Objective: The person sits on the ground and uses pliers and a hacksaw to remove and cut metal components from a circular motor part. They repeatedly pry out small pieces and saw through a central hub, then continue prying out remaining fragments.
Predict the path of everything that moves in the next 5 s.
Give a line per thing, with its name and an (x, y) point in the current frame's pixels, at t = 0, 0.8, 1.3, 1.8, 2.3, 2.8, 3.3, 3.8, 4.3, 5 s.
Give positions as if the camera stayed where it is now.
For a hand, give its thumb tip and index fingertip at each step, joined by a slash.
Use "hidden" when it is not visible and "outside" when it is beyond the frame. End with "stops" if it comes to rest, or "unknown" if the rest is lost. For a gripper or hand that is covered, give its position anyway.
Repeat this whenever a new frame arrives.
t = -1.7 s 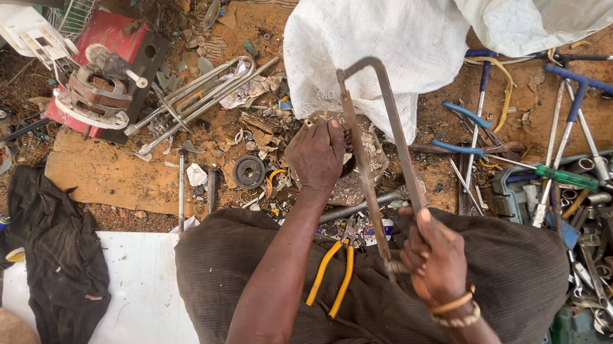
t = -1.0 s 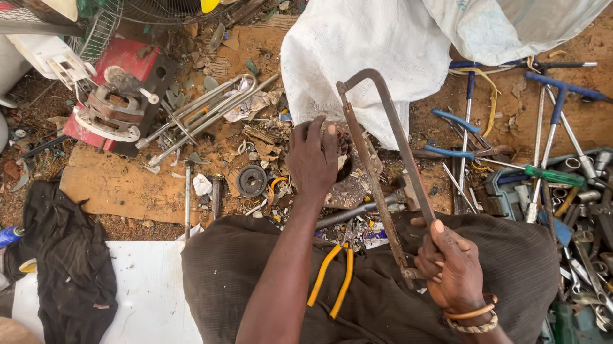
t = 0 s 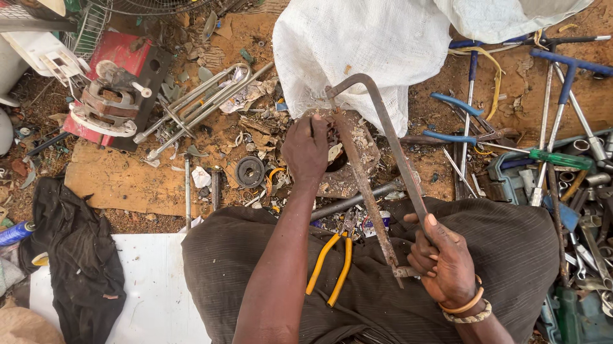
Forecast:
rusty hacksaw: (385, 177) (310, 71) (345, 103) (401, 129) (395, 176) (389, 183) (334, 92) (336, 80) (397, 171) (366, 132)
round slotted motor stator with shaft: (326, 134) (302, 123) (320, 130) (326, 130) (330, 132) (328, 133) (319, 129) (324, 133) stops
left hand: (318, 116)/(312, 117) (289, 104)/(293, 116) (318, 114)/(317, 127) (314, 116)/(309, 114) (320, 112)/(316, 116) (321, 113)/(317, 116) (309, 112)/(308, 121) (318, 119)/(316, 128) (318, 116)/(314, 115) (318, 112)/(316, 123)
right hand: (434, 218)/(407, 219) (349, 112)/(336, 122) (378, 141)/(362, 148) (454, 194)/(426, 195) (441, 217)/(416, 216) (434, 224)/(409, 224) (372, 122)/(357, 134) (369, 115)/(354, 122) (447, 214)/(420, 214) (400, 167)/(384, 167)

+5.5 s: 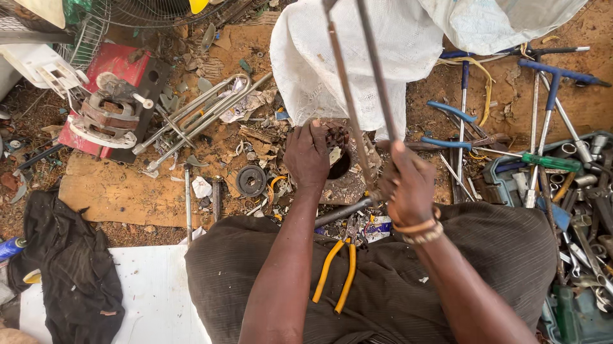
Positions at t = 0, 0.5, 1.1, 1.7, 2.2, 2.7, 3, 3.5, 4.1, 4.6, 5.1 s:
rusty hacksaw: (370, 96) (417, 195) (393, 190) (340, 84) (396, 181) (394, 176) (389, 186) (320, 97) (356, 119) (401, 151) (395, 191)
round slotted motor stator with shaft: (331, 140) (331, 141) (334, 140) (329, 138) (331, 140) (331, 139) (329, 140) (302, 133) (325, 135) (330, 141) (334, 140)
left hand: (317, 125)/(313, 124) (307, 135)/(311, 138) (327, 122)/(321, 129) (317, 122)/(315, 124) (321, 123)/(318, 124) (322, 124)/(317, 130) (321, 124)/(316, 127) (289, 117)/(295, 128) (322, 122)/(318, 134) (314, 136)/(308, 132) (330, 124)/(324, 126)
right hand: (399, 145)/(380, 150) (466, 236)/(438, 235) (445, 231)/(419, 230) (375, 127)/(357, 133) (447, 223)/(423, 224) (446, 226)/(420, 226) (441, 227)/(415, 229) (369, 129)/(358, 139) (395, 152)/(377, 158) (448, 209)/(421, 209) (447, 234)/(421, 234)

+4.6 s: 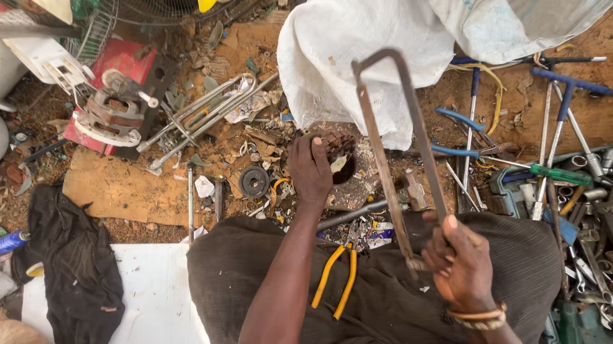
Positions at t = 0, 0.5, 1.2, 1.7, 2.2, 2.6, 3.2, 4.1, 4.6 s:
rusty hacksaw: (407, 161) (399, 200) (353, 86) (359, 85) (378, 58) (403, 182) (386, 179) (384, 179) (391, 189)
round slotted motor stator with shaft: (335, 147) (340, 147) (333, 143) (337, 141) (323, 135) (329, 140) stops
left hand: (319, 142)/(313, 136) (336, 130)/(330, 132) (326, 125)/(324, 128) (332, 125)/(327, 132) (306, 123)/(308, 131) (312, 129)/(307, 127) (321, 125)/(314, 118) (321, 124)/(312, 132) (322, 127)/(316, 129)
right hand: (453, 222)/(426, 220) (451, 246)/(424, 244) (381, 114)/(368, 122) (386, 124)/(368, 131) (410, 101)/(389, 105) (456, 223)/(427, 226) (428, 214)/(407, 217) (423, 207)/(403, 212) (434, 218)/(409, 222)

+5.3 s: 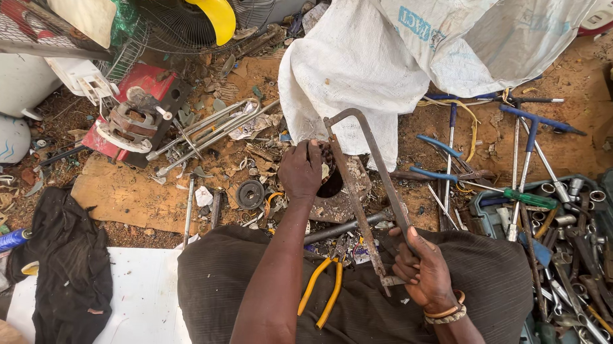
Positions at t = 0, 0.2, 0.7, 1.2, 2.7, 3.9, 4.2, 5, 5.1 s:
rusty hacksaw: (374, 199) (370, 195) (381, 203) (372, 176) (368, 125) (342, 145) (331, 109) (373, 201) (372, 205)
round slotted motor stator with shaft: (321, 156) (320, 155) (324, 155) (311, 148) (315, 151) (316, 154) (317, 152) (321, 159) (321, 160)
left hand: (314, 142)/(309, 143) (314, 143)/(309, 143) (319, 144)/(314, 142) (303, 134)/(302, 140) (301, 145)/(302, 143) (312, 138)/(310, 147) (311, 135)/(308, 145) (316, 145)/(311, 143) (316, 145)/(312, 145)
right hand: (415, 231)/(391, 234) (414, 230)/(389, 232) (423, 229)/(401, 234) (422, 194)/(402, 209) (407, 173)/(385, 178) (376, 166)/(361, 174) (353, 127)/(339, 138) (417, 240)/(394, 243) (416, 242)/(394, 245)

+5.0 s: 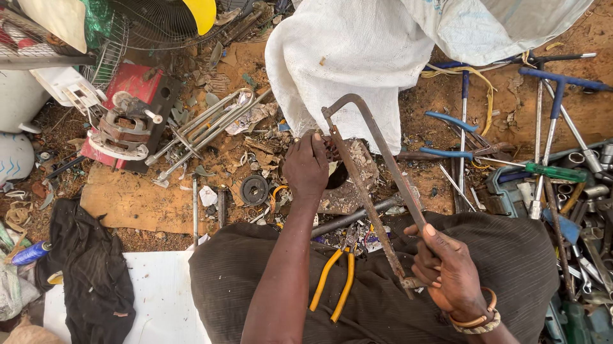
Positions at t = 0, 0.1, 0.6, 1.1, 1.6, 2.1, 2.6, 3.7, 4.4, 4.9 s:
rusty hacksaw: (383, 191) (382, 195) (330, 119) (372, 142) (385, 200) (381, 198) (338, 82) (370, 189) (572, 204) outside
round slotted motor stator with shaft: (325, 150) (325, 151) (314, 146) (323, 153) (326, 152) (325, 153) (317, 144) (322, 151) (322, 150) (338, 169)
left hand: (317, 137)/(313, 133) (317, 136)/(314, 135) (308, 130)/(309, 136) (304, 147)/(306, 142) (323, 139)/(317, 138) (320, 138)/(316, 136) (304, 135)/(305, 135) (318, 135)/(315, 135) (316, 134)/(302, 125) (358, 168)/(352, 156)
right hand: (432, 230)/(408, 233) (432, 233)/(409, 236) (364, 141)/(351, 152) (417, 197)/(392, 198) (437, 241)/(411, 243) (435, 235)/(410, 242) (373, 127)/(357, 135) (416, 221)/(394, 229) (591, 288)/(569, 280) outside

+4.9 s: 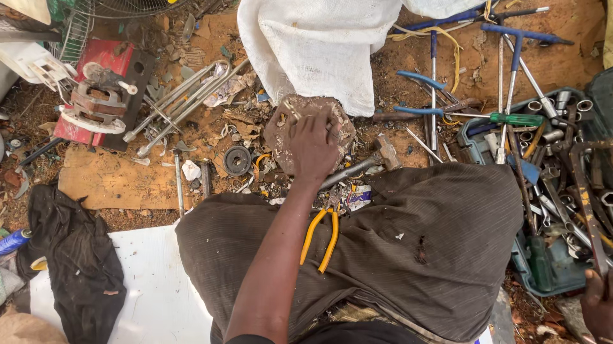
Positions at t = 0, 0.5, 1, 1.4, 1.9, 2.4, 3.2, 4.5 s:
round slotted motor stator with shaft: (318, 129) (311, 134) (310, 136) (310, 136) (310, 136) (310, 136) (310, 136) (305, 137)
yellow-handled pliers: (324, 229) (324, 229) (328, 225) (352, 212) (356, 210) (364, 192) (335, 231) (351, 188)
left hand: (336, 126)/(330, 115) (328, 147)/(327, 135) (296, 162)/(289, 153) (292, 147)/(284, 138) (299, 143)/(291, 125) (303, 143)/(304, 125) (311, 155)/(324, 175) (314, 139)/(307, 125)
right hand: (576, 270)/(581, 274) (370, 239)/(376, 228) (334, 232)/(350, 212) (357, 244)/(356, 202) (361, 210)/(349, 194) (372, 190)/(353, 189) (336, 232)/(333, 237) (347, 202)/(356, 181)

